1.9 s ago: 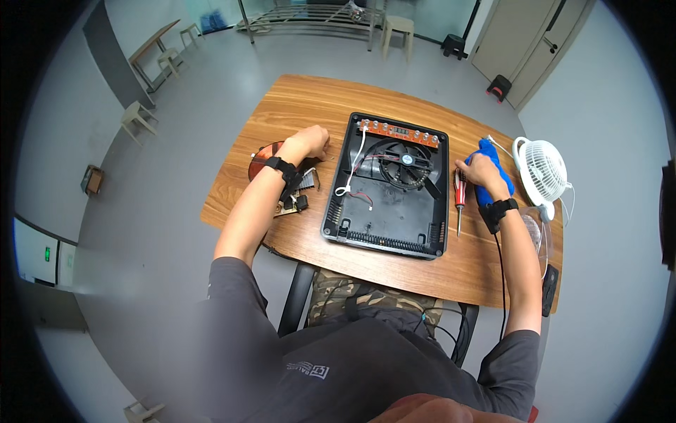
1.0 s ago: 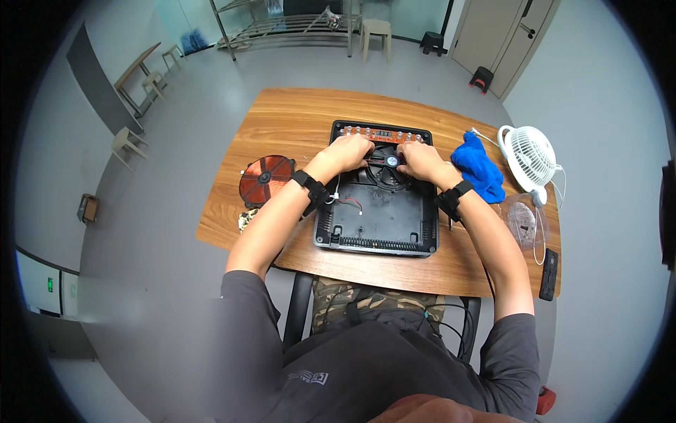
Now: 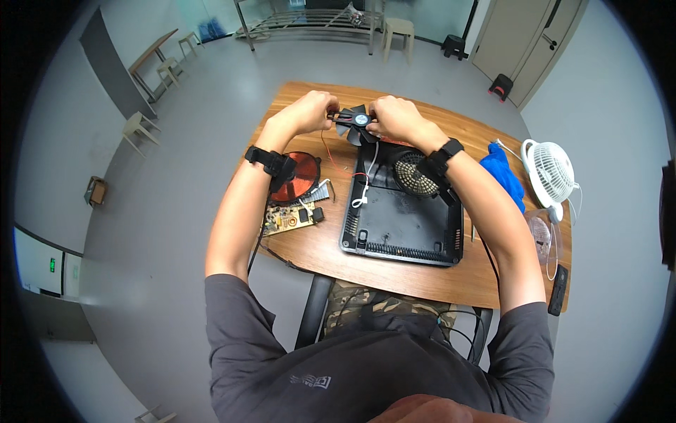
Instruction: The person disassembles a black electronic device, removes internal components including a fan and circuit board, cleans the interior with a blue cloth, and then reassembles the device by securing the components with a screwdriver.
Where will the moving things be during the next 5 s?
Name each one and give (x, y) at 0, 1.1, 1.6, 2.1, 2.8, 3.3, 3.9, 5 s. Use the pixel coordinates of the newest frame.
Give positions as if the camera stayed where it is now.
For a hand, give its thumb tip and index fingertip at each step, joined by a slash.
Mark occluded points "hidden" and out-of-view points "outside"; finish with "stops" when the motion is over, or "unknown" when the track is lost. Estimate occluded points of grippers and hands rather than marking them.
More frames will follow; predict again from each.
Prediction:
black cooling fan: (359, 121) (329, 141) (341, 140) stops
red and white screwdriver: (472, 231) (472, 231) (472, 231) (475, 202) (500, 174) (494, 123) (486, 123) (486, 121)
left hand: (326, 121)/(335, 110) (307, 144)/(313, 132) (363, 131)/(365, 124) (412, 148)/(415, 138) stops
right hand: (370, 128)/(376, 120) (339, 149)/(345, 140) (455, 132)/(465, 134) (460, 182)/(473, 187) (485, 155)/(496, 150) (467, 112)/(482, 111) (462, 113)/(476, 112) (460, 112)/(475, 111)

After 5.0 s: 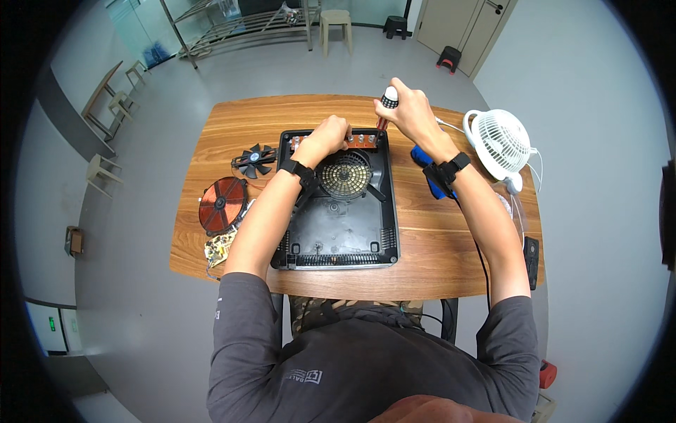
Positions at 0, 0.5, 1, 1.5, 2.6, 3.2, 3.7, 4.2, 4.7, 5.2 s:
red and white screwdriver: (386, 111) (380, 115) (368, 107) (384, 120) (383, 118) (385, 118) (381, 119) (384, 121) stops
right hand: (375, 101)/(394, 96) (364, 98)/(388, 101) (365, 108)/(374, 103) (376, 104)/(382, 93) (378, 99)/(386, 89) (377, 99)/(388, 91) (366, 101)/(370, 94) (374, 103)/(387, 95) (376, 103)/(387, 89) (378, 99)/(392, 92)

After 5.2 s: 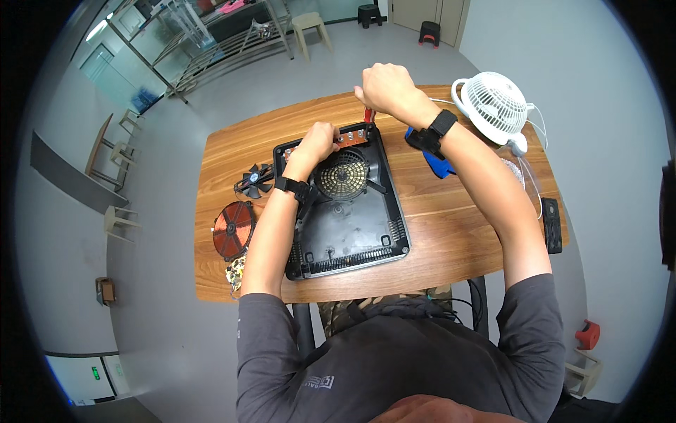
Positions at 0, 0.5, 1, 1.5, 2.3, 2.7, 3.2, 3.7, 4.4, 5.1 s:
red and white screwdriver: (370, 111) (360, 113) (364, 114) (364, 110) (362, 110) (362, 108) (365, 102) (327, 111) (250, 147) (265, 142)
left hand: (335, 147)/(337, 137) (334, 149)/(336, 137) (335, 148)/(337, 138) (335, 148)/(336, 137) (335, 149)/(336, 137) (334, 148)/(336, 137) (335, 148)/(335, 137) (325, 149)/(322, 140) (267, 177)/(264, 174) (271, 198)/(271, 193)
right hand: (355, 93)/(369, 83) (344, 97)/(348, 82) (350, 100)/(365, 88) (353, 97)/(364, 83) (352, 97)/(366, 85) (357, 102)/(365, 87) (359, 88)/(373, 80) (320, 94)/(334, 83) (237, 136)/(253, 120) (255, 127)/(270, 115)

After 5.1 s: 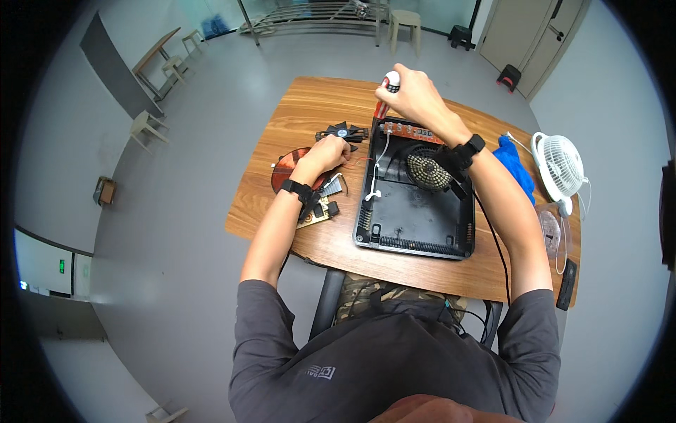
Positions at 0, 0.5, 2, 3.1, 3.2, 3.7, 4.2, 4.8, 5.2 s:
red and white screwdriver: (383, 105) (479, 105) (469, 114) (465, 111) stops
left hand: (344, 161)/(344, 156) (391, 121)/(389, 115) (465, 124)/(462, 118) (466, 125)/(458, 115) (466, 123)/(458, 114) (464, 121)/(456, 113) (465, 122)/(457, 117) (468, 124)/(459, 116) (472, 123)/(462, 108)
right hand: (382, 87)/(397, 84) (478, 89)/(488, 87) (468, 99)/(480, 98) (465, 98)/(478, 97) (464, 98)/(477, 99) (464, 96)/(476, 93) stops

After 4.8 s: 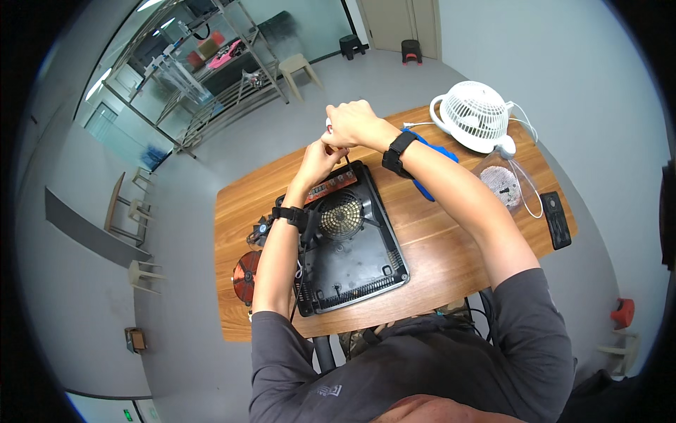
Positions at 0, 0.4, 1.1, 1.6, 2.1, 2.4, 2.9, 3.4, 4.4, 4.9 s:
red and white screwdriver: (337, 144) (337, 144) (335, 145) (334, 143) (335, 142) (335, 139) (333, 139) (332, 139) (326, 146) (282, 169)
left hand: (349, 152)/(340, 150) (353, 149)/(337, 142) (354, 150)/(340, 144) (354, 151)/(341, 147) (353, 151)/(341, 146) (352, 149)/(339, 143) (347, 152)/(333, 146) (348, 155)/(337, 146) (341, 176)/(335, 172) (299, 192)/(297, 188)
right hand: (327, 134)/(338, 122) (328, 134)/(337, 119) (324, 135)/(338, 127) (324, 140)/(340, 119) (328, 138)/(340, 116) (328, 137)/(339, 117) (324, 142)/(340, 125) (326, 140)/(339, 128) (314, 132)/(328, 124) (277, 149)/(296, 142)

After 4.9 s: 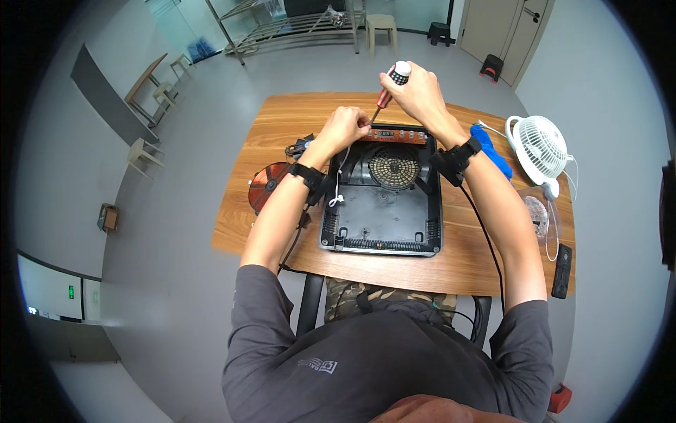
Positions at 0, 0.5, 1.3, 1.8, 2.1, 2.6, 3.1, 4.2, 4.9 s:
red and white screwdriver: (388, 93) (353, 77) (460, 162) (454, 175) stops
narrow orange control circuit board: (388, 134) (388, 134) (388, 134) (388, 134) (388, 134) (390, 136) (388, 133) (330, 119) (328, 124)
left hand: (367, 128)/(365, 123) (314, 130)/(313, 128) (273, 162)/(271, 156) (273, 156)/(270, 154) (311, 139)/(310, 129) (359, 144)/(361, 128) (358, 138)/(361, 129) (305, 127)/(305, 119) (307, 126)/(308, 118)
right hand: (382, 76)/(397, 80) (353, 60)/(367, 65) (450, 144)/(467, 144) (442, 160)/(460, 158) (441, 162)/(456, 161) (443, 152)/(462, 159) (413, 144)/(418, 129) (353, 120)/(355, 109) (362, 122)/(361, 114)

